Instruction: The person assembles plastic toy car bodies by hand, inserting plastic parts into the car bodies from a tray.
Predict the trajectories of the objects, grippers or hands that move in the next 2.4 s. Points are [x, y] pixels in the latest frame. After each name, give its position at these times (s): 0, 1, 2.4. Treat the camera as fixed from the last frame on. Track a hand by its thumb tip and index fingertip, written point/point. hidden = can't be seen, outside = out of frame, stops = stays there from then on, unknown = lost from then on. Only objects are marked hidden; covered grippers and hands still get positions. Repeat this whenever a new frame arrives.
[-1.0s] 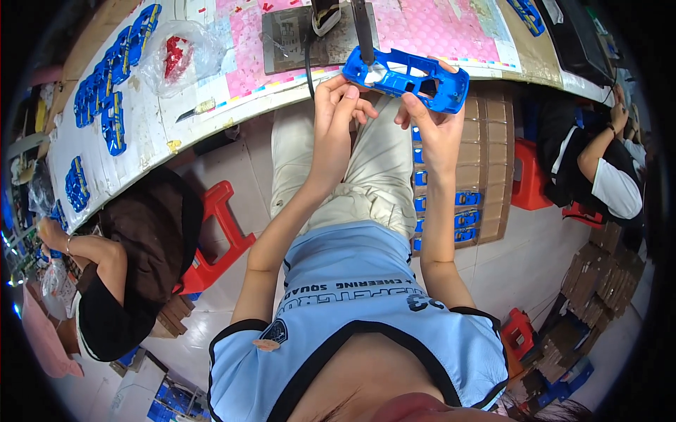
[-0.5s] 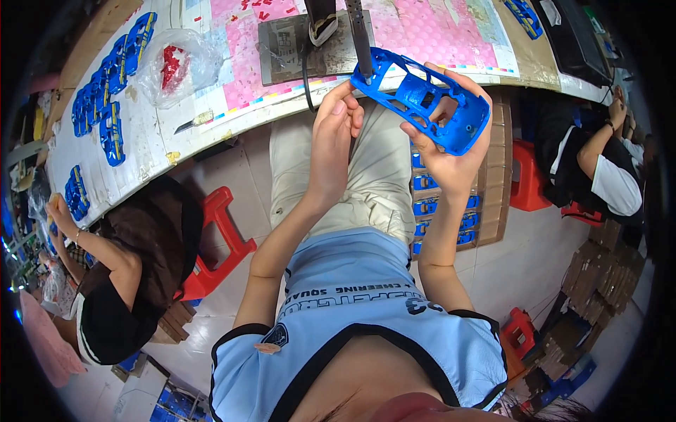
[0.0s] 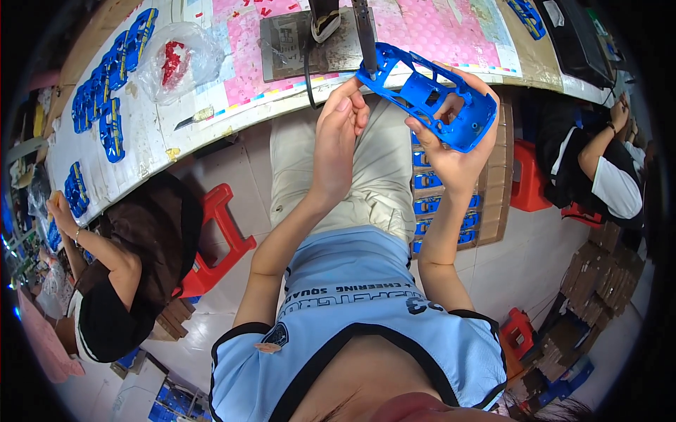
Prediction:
blue toy car body: [426, 96] [428, 96] [419, 158]
left hand: [342, 99]/[366, 77] [342, 96]/[366, 75] [366, 164]/[383, 151]
right hand: [403, 121]/[459, 74] [401, 120]/[460, 76] [413, 169]/[446, 148]

